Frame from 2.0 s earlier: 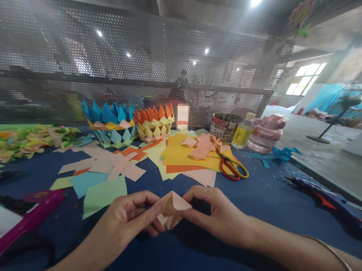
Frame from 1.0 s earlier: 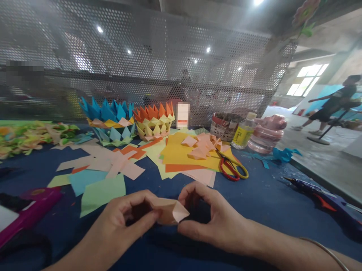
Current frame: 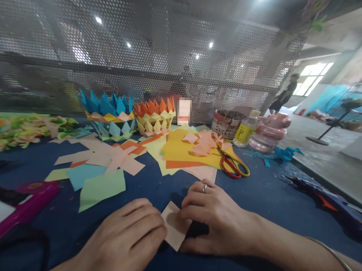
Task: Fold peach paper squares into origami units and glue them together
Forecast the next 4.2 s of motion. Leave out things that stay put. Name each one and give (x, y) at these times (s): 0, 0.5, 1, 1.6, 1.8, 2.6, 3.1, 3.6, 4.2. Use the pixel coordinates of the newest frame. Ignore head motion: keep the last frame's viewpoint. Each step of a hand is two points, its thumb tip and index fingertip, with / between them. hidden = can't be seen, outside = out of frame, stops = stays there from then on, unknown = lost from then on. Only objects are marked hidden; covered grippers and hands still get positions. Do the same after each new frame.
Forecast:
peach origami unit: (175, 225) (170, 215) (170, 216) (171, 214) (171, 215) (171, 215) (169, 217) (170, 216) (172, 215)
left hand: (150, 227)/(167, 237) (164, 211)/(167, 206) (160, 212)/(166, 214) (150, 223)/(172, 221) (147, 229)/(171, 225) (160, 218)/(160, 233) (167, 208)/(166, 210) (162, 210)/(168, 223) (152, 225)/(172, 217)
right hand: (176, 242)/(183, 228) (175, 214)/(176, 211) (175, 212)/(177, 204) (174, 220)/(179, 202) (173, 220)/(178, 202) (176, 213)/(177, 212) (180, 213)/(179, 214) (176, 209)/(172, 221) (184, 217)/(177, 228)

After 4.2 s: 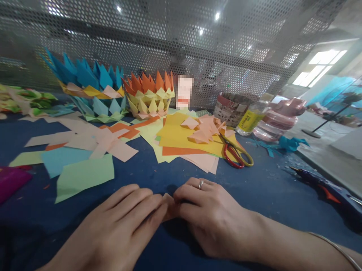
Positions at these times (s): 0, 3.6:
dark blue hot glue gun: (327, 190) (347, 200)
right hand: (184, 211)/(174, 221) outside

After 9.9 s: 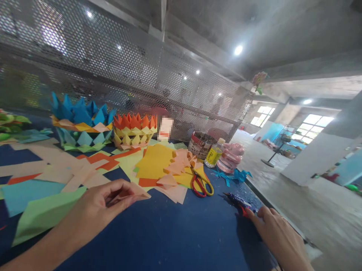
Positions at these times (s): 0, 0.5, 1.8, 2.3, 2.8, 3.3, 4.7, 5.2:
peach origami unit: (167, 181) (167, 181) (153, 193) (152, 198) (151, 199) stops
peach origami unit: (140, 194) (138, 193) (138, 198) (138, 201) stops
left hand: (140, 194)/(140, 195) (143, 194)/(140, 196) (144, 200)/(137, 204) (145, 201)/(138, 206) (143, 200)/(132, 208) (140, 199)/(130, 208) (137, 201)/(134, 212) (137, 200)/(135, 210)
right hand: (247, 208)/(255, 220) (171, 187)/(174, 174) (156, 189)/(160, 197) (156, 195)/(158, 202) (153, 197)/(154, 206) (153, 197)/(154, 208) (148, 208)/(149, 197) (150, 203)/(144, 199)

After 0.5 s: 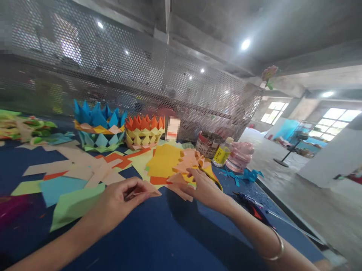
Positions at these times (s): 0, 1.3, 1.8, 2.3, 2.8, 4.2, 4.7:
peach origami unit: (178, 179) (164, 191) (163, 195) stops
peach origami unit: (150, 190) (150, 195) (151, 197) stops
left hand: (155, 191)/(152, 193) (156, 196)/(149, 200) (157, 198)/(150, 202) (155, 197)/(145, 204) (152, 196)/(143, 204) (150, 197)/(148, 208) (150, 196)/(148, 206)
right hand: (181, 185)/(183, 173) (166, 187)/(171, 195) (167, 192)/(168, 199) (164, 194)/(165, 204) (164, 195)/(166, 205) (160, 205)/(161, 194) (162, 200)/(156, 196)

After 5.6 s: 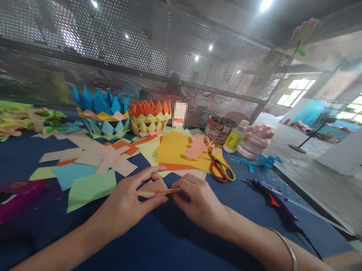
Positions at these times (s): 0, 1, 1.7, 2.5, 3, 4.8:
peach origami unit: (169, 191) (173, 194) (172, 191) (165, 178) (165, 179) hidden
peach origami unit: (147, 193) (157, 194) (151, 194) (142, 183) (145, 184) hidden
left hand: (165, 192)/(165, 168) (164, 189)/(160, 199) (165, 196)/(165, 192) (157, 179)/(157, 173) (160, 180)/(160, 179) unknown
right hand: (173, 192)/(169, 196) (170, 198)/(169, 203) (174, 199)/(171, 199) (182, 176)/(176, 175) (175, 181)/(170, 180) (290, 200)/(291, 218)

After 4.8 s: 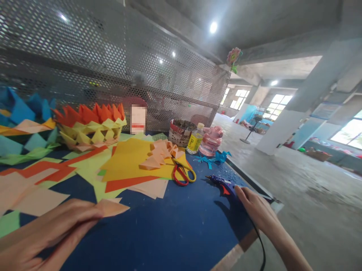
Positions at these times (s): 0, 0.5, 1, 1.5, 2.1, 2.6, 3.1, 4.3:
peach origami unit: hidden hidden (109, 207) (103, 200) (107, 207) (109, 209) (107, 207) (104, 201)
dark blue hot glue gun: (226, 187) (224, 186) (218, 182) (160, 181) (152, 198) (154, 199) (156, 197) (221, 183)
right hand: (234, 185)/(236, 199) (221, 189)/(236, 201) (212, 186)/(214, 189) (157, 187)/(156, 190) (152, 198)/(157, 204) (157, 198)/(159, 204) (160, 197)/(160, 203) (223, 182)/(226, 191)

